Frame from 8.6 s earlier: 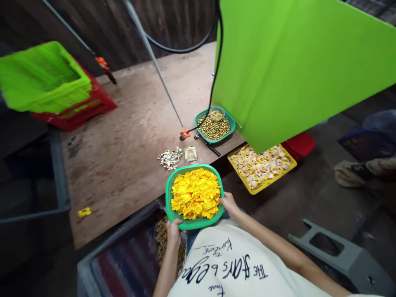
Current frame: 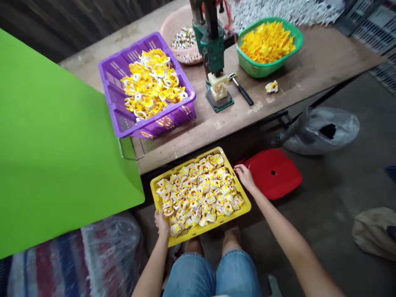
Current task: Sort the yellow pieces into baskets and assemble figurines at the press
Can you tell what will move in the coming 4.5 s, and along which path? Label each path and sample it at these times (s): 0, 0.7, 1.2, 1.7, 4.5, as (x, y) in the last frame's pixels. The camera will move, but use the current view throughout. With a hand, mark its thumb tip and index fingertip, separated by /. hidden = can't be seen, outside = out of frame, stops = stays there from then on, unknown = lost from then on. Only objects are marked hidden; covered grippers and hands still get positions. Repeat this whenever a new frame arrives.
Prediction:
yellow tray of figurines: (200, 194) (213, 185) (216, 179) stops
pile of small white and brown pieces: hidden (53, 187) (53, 187) (53, 187) (28, 188)
right hand: (238, 170)/(234, 168) (203, 227)/(208, 213) (143, 252)/(143, 251) (71, 205)/(77, 195) (5, 181)/(14, 182)

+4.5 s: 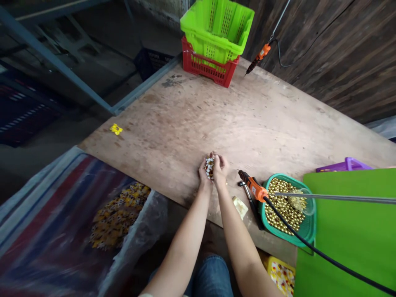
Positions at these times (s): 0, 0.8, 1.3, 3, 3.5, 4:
pile of small white and brown pieces: (210, 167) (197, 171) (198, 174) outside outside outside
left hand: (206, 159)/(213, 155) (189, 163)/(196, 154) (191, 165)/(200, 159) unknown
right hand: (218, 157)/(213, 155) (209, 160)/(212, 151) (214, 159)/(214, 163) outside outside outside

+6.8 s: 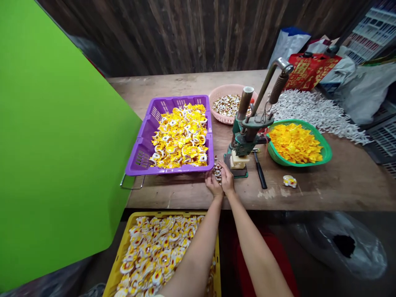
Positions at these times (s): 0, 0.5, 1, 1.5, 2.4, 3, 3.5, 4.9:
beige square mold block: (61, 187) (61, 187) (61, 187) (61, 187) (61, 187) (41, 194) (11, 228) outside
teal basket of gold beads: (93, 163) (93, 163) (93, 163) (93, 163) (93, 163) (102, 164) (43, 213) outside
left hand: (212, 174)/(214, 170) (212, 177)/(207, 174) (158, 242)/(162, 233) outside (59, 201)/(54, 189) (51, 199)/(45, 188) (18, 231)/(24, 215) outside
right hand: (222, 170)/(217, 164) (230, 183)/(231, 179) unknown

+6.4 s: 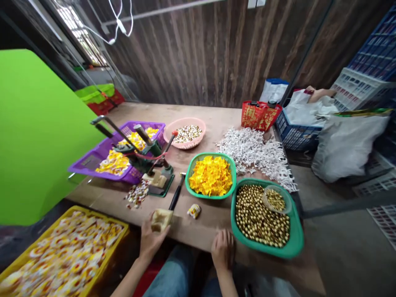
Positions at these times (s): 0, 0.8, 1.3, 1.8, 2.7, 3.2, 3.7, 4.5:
beige square mold block: (161, 219) (156, 208) (169, 205) stops
left hand: (168, 224)/(156, 211) (159, 213)/(152, 201) (168, 217)/(164, 200) (170, 219)/(166, 203) (167, 215)/(163, 201) (166, 216)/(163, 202) (167, 215)/(162, 201) (162, 220)/(154, 201)
right hand: (220, 233)/(215, 233) (214, 229)/(213, 227) (216, 228)/(217, 227) (214, 227)/(214, 224) (176, 210)/(174, 207) unknown

